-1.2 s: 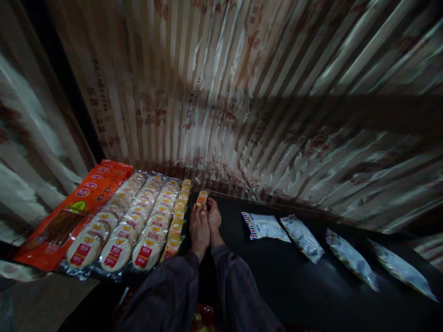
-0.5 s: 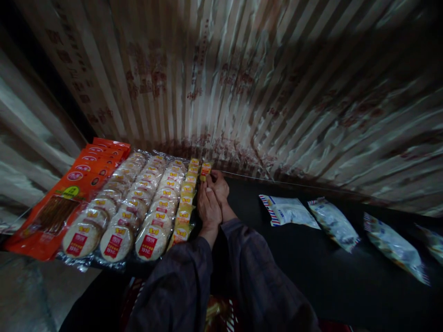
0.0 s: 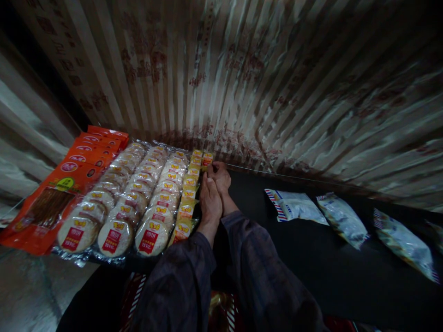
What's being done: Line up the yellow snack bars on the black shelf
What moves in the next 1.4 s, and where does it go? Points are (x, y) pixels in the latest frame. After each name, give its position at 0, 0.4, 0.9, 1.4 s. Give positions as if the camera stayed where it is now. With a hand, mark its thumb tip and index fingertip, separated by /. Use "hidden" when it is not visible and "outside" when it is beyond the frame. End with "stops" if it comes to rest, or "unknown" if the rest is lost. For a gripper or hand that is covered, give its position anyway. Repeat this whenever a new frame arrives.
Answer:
left hand: (207, 179)/(207, 172) (205, 179)/(206, 171) (208, 179)/(210, 172) (216, 190)/(215, 181)

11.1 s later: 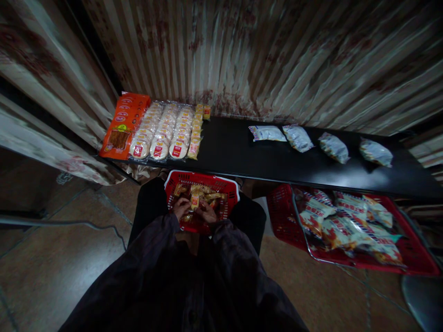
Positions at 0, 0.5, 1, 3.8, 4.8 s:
yellow snack bar: (195, 201) (195, 201) (193, 200) (208, 192) (215, 166)
left hand: (193, 203)/(188, 203) (193, 204)/(190, 202) (193, 204)/(190, 202) (202, 193)/(204, 193) (207, 172)/(211, 168)

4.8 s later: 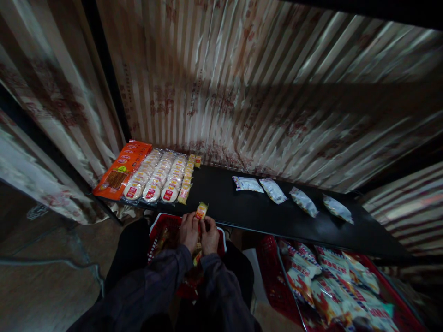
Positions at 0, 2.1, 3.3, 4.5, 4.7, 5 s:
yellow snack bar: (201, 212) (202, 176) (199, 167) stops
left hand: (193, 218)/(197, 214) (202, 185)/(202, 182) (203, 177)/(203, 172) stops
right hand: (203, 220)/(202, 218) (205, 183)/(203, 182) (202, 171)/(201, 172) stops

